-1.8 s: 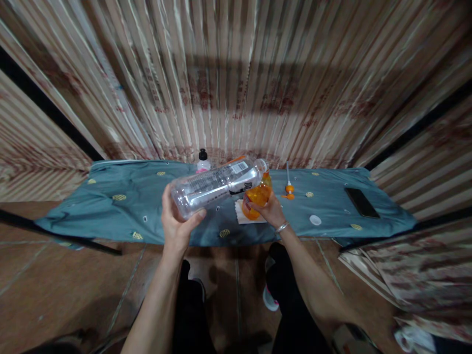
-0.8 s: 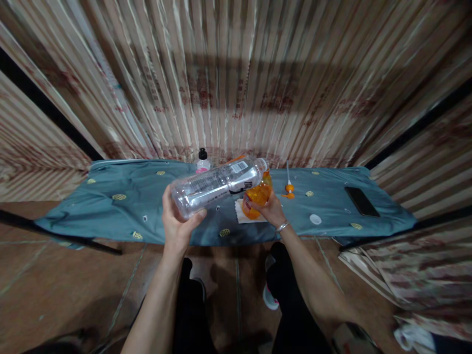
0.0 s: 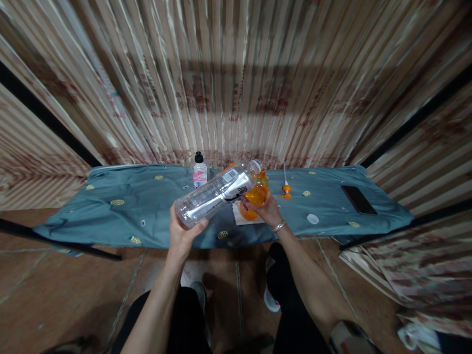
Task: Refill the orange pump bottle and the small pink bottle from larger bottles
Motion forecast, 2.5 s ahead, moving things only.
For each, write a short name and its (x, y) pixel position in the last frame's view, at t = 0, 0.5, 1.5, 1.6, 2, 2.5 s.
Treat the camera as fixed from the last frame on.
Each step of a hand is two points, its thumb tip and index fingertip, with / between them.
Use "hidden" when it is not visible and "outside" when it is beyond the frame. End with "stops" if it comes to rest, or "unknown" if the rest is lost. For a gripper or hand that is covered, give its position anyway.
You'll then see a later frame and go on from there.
large clear plastic bottle with label: (217, 194) (220, 194) (229, 190) (227, 190) (221, 187) (201, 190)
left hand: (204, 219)/(184, 200) (206, 219)/(195, 202) (223, 223)/(222, 206) (223, 223)/(224, 208) (218, 221)/(224, 205) (217, 229)/(217, 212)

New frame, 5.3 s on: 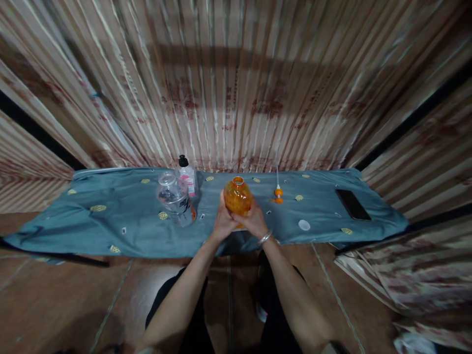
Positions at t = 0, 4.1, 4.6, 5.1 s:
orange pump head with tube: (279, 195) (245, 169) stops
right hand: (228, 211)/(236, 191) (234, 187)/(240, 180) stops

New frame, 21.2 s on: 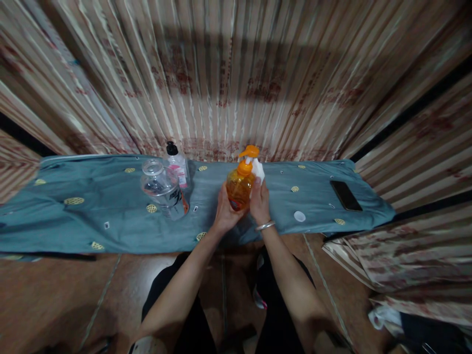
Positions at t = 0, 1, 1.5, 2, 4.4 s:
translucent orange bottle: (240, 189) (240, 186) (236, 186) (244, 187) (279, 155)
orange pump head with tube: (248, 159) (247, 155) (246, 154) (251, 154) (303, 110)
white paper tissue: (257, 171) (256, 188) (255, 174) (259, 188) (257, 201)
left hand: (248, 207)/(228, 181) (239, 202)/(225, 181) (239, 202)/(228, 181) (233, 203)/(233, 184) (250, 199)/(239, 179)
right hand: (256, 176)/(244, 173) (250, 189)/(242, 183) (245, 185)/(245, 172) (255, 193)/(247, 188) (267, 152)/(280, 146)

